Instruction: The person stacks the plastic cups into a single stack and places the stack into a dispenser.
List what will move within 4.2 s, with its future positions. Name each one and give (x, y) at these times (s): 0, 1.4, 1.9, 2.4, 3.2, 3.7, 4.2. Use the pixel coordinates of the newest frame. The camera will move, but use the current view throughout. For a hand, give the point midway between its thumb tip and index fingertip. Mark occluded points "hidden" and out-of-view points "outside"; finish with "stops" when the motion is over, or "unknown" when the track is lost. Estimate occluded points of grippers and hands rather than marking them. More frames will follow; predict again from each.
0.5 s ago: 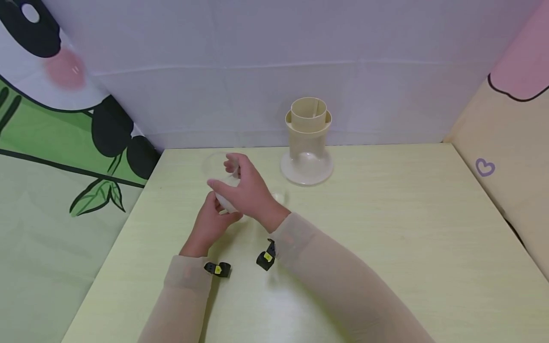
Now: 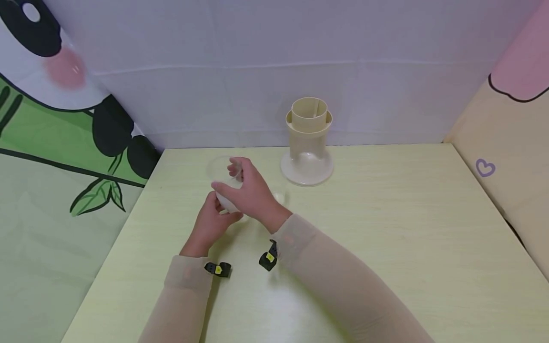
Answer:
clear plastic cup: (225, 177) (230, 187) (231, 190) hidden hidden hidden hidden
right hand: (215, 170) (223, 179) (223, 181) (227, 181) (250, 176) (278, 175) (291, 183)

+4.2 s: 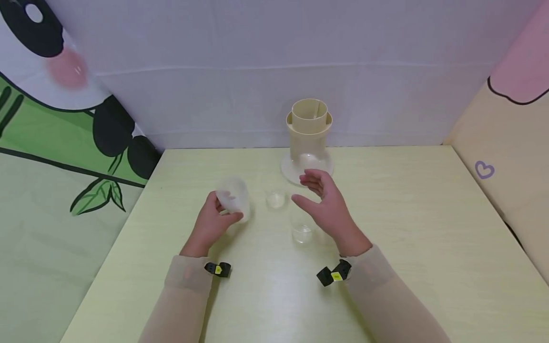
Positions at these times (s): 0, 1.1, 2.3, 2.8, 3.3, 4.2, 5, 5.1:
clear plastic cup: (303, 226) (303, 226) (303, 224) (303, 225) (304, 221) (303, 209) (282, 192) (278, 190)
right hand: (291, 183) (296, 205) (292, 221) (293, 222) (294, 218) (290, 205) (270, 189) (267, 186)

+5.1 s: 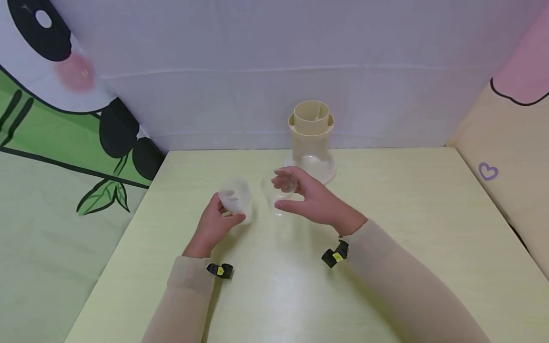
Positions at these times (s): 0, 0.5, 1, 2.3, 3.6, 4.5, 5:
clear plastic cup: (280, 191) (259, 184) (241, 179) (229, 174) (234, 183) (235, 190) hidden
right hand: (269, 187) (247, 179) (233, 174) (220, 169) (225, 179) (230, 184) (234, 183)

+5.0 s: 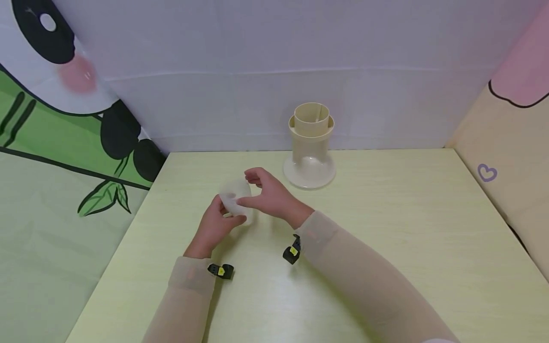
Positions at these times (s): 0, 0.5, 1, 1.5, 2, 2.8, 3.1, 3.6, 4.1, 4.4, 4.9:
right hand: (235, 186) (238, 184) (254, 178) (272, 178) (278, 183) (274, 186) (271, 186) (269, 186) (267, 187) (266, 186) (263, 182)

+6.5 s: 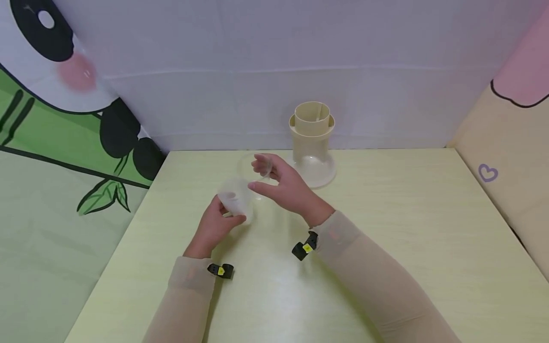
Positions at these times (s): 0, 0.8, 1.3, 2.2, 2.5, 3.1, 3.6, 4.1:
clear plastic cup: (255, 175) (234, 175) (226, 177) (234, 181) (235, 185) (234, 194) hidden hidden
right hand: (246, 170) (226, 170) (217, 171) (226, 175) (226, 181) (228, 188) (227, 192) (233, 193)

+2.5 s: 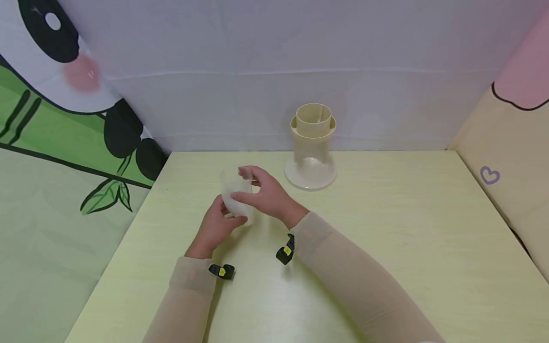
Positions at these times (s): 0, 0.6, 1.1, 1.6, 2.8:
right hand: (228, 181) (230, 189) (229, 192) (235, 193) (233, 202)

